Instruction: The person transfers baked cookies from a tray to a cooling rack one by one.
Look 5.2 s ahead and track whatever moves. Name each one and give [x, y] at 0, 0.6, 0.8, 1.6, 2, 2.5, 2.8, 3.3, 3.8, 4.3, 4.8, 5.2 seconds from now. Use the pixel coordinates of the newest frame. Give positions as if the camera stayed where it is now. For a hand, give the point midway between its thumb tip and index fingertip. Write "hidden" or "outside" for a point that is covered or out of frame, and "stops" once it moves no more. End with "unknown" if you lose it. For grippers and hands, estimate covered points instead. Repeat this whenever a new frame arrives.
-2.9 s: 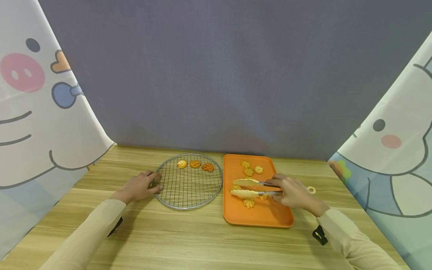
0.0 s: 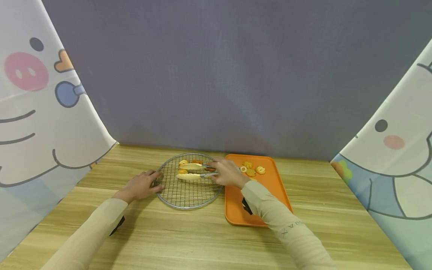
metal tongs with cream tips: [204, 172] [199, 171] [199, 171] [204, 170] [214, 173] [234, 176] [244, 180] [259, 187] [272, 194] [279, 198] [281, 202] [281, 202]
right hand: [207, 173] [202, 171] [202, 171] [207, 171] [219, 174] [239, 179] [249, 183] [266, 191] [280, 199] [288, 203] [291, 207] [290, 207]

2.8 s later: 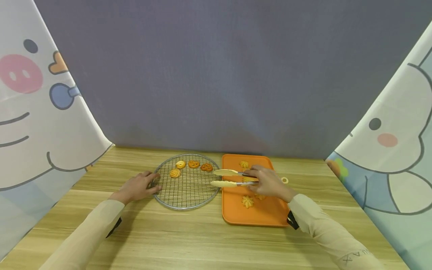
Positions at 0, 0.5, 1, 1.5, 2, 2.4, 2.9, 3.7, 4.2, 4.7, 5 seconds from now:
metal tongs with cream tips: [240, 179] [256, 187] [268, 193] [275, 197] [277, 201] [277, 201] [278, 201] [275, 201] [273, 199] [270, 195] [261, 191]
flower-shaped cookie: [248, 202] [248, 202] [248, 202] [248, 202] [248, 202] [248, 202] [248, 202] [246, 200] [244, 199] [241, 195] [232, 192]
right hand: [246, 183] [263, 191] [276, 198] [284, 202] [287, 206] [287, 206] [286, 206] [284, 205] [282, 203] [278, 199] [268, 195]

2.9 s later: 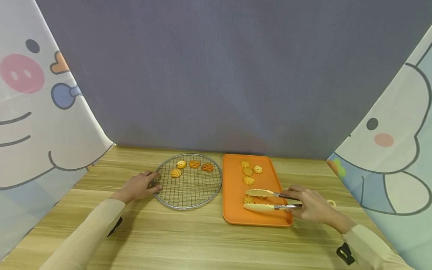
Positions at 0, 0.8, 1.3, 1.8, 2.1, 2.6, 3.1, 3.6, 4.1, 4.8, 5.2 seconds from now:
metal tongs with cream tips: [278, 201] [276, 201] [273, 199] [270, 195] [261, 191] [245, 184] [228, 178] [215, 172] stops
flower-shaped cookie: [248, 201] [246, 200] [244, 199] [241, 195] [233, 192] [218, 185] [203, 179] [193, 173] [191, 172] stops
right hand: [287, 206] [285, 206] [282, 203] [278, 200] [269, 195] [250, 187] [233, 180] [219, 174] [216, 172] stops

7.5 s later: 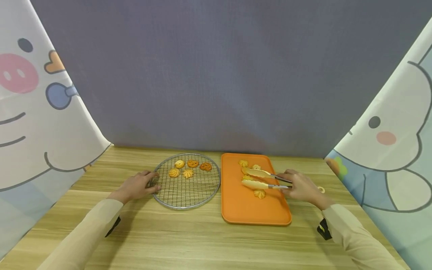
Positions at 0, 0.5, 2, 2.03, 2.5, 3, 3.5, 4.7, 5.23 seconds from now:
metal tongs with cream tips: [273, 181] [273, 182] [272, 180] [272, 179] [262, 176] [241, 173] [229, 172] [226, 172] [233, 171]
flower-shaped cookie: [247, 178] [247, 178] [246, 176] [246, 177] [237, 173] [216, 172] [205, 173] [202, 174] [202, 175]
right hand: [281, 186] [282, 187] [281, 184] [281, 184] [270, 179] [247, 177] [234, 174] [230, 175] [238, 174]

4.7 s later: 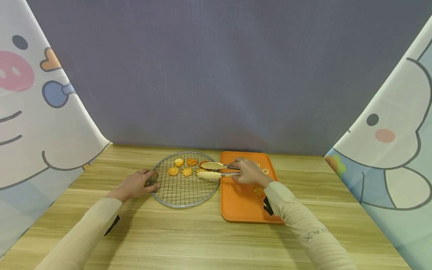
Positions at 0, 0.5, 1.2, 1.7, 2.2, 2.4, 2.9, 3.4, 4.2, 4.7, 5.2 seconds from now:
metal tongs with cream tips: [225, 171] [233, 170] [254, 177] [271, 182] [283, 187] [286, 189] [287, 193] [287, 193] [278, 187] [260, 182] [241, 177]
golden rosette cookie: [259, 191] [259, 191] [259, 191] [259, 191] [259, 191] [259, 191] [259, 191] [259, 190] [249, 184] [232, 181] [215, 178]
right hand: [230, 173] [237, 172] [261, 179] [280, 185] [292, 192] [295, 194] [297, 197] [297, 197] [286, 192] [266, 186] [246, 180]

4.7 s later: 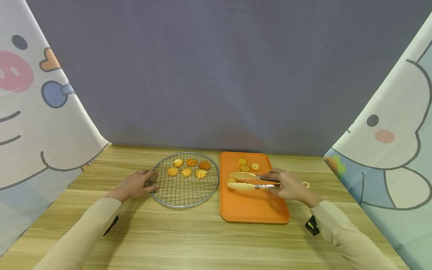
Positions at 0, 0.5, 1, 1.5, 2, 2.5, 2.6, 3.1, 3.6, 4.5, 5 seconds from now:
metal tongs with cream tips: [259, 182] [241, 178] [223, 177] [208, 177] [197, 177] [194, 178] [194, 178] [195, 175] [206, 172] [238, 168] [251, 167]
golden rosette cookie: [232, 181] [214, 179] [197, 180] [184, 181] [172, 181] stops
right hand: [266, 186] [245, 180] [227, 180] [212, 179] [200, 179] [196, 180] [196, 180] [198, 177] [209, 174] [242, 171] [257, 169]

